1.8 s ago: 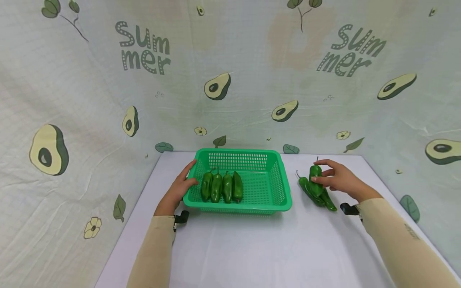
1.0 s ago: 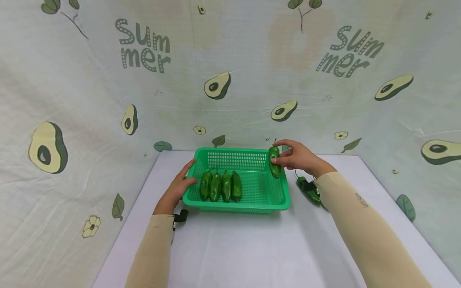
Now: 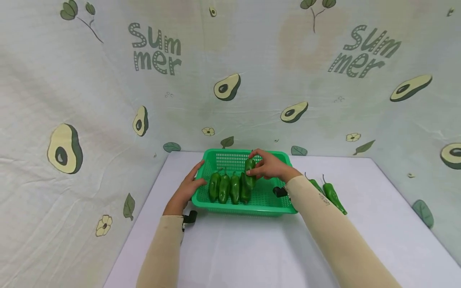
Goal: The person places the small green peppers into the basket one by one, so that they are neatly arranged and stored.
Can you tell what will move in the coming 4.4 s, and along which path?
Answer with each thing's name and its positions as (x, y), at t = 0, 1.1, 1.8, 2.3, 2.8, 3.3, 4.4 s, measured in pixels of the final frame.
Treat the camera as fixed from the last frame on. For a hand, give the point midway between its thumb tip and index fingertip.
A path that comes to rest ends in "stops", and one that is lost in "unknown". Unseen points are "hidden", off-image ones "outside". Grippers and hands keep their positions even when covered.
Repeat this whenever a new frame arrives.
small green pepper: (250, 174) (247, 183) (249, 184) (251, 189) stops
right hand: (249, 166) (250, 177) (252, 180) (253, 183) (253, 183) (253, 183) (285, 172)

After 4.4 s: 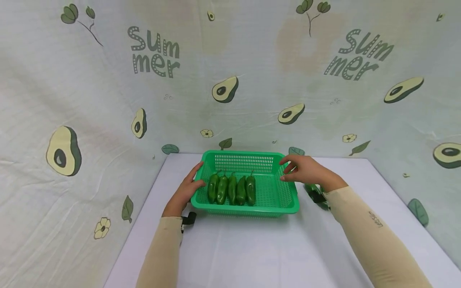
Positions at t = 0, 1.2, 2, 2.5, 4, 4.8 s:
right hand: (283, 173) (337, 195) stops

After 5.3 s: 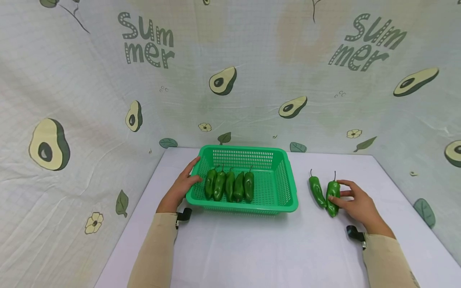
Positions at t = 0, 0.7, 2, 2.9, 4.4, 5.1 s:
small green pepper: (333, 198) (333, 199) (303, 174) (260, 162) (243, 179) (244, 180)
right hand: (339, 191) (339, 192) (308, 166) (260, 155) (242, 172) (245, 175)

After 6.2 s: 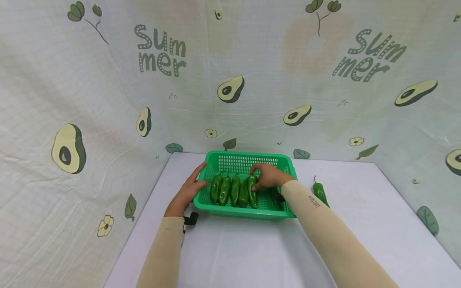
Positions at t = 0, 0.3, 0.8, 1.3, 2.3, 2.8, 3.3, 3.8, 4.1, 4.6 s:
right hand: (253, 184) (253, 184) (253, 186) (256, 186) (289, 175) (312, 184) (324, 190) (324, 192) (324, 193) (322, 197)

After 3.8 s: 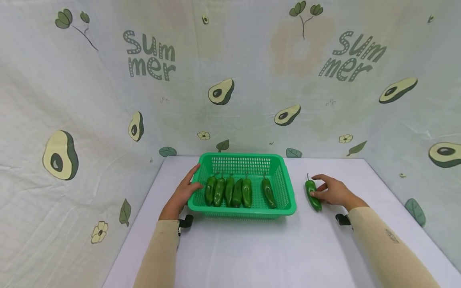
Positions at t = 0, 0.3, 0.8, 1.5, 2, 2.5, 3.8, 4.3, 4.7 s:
small green pepper: (313, 195) (313, 195) (312, 200) (312, 201) (313, 202) (312, 202) (308, 200) (305, 200) (305, 197)

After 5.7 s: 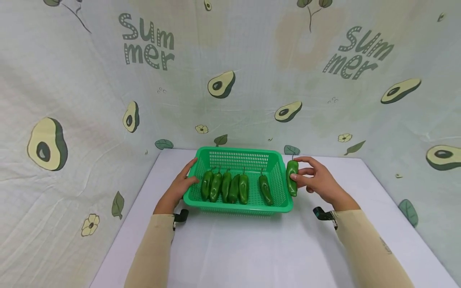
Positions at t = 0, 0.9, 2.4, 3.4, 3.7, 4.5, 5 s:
small green pepper: (292, 178) (252, 166) (236, 178) (242, 181) (241, 177) (243, 182) (244, 186)
right hand: (296, 170) (253, 158) (234, 171) (240, 175) (240, 171) (242, 174) (243, 178)

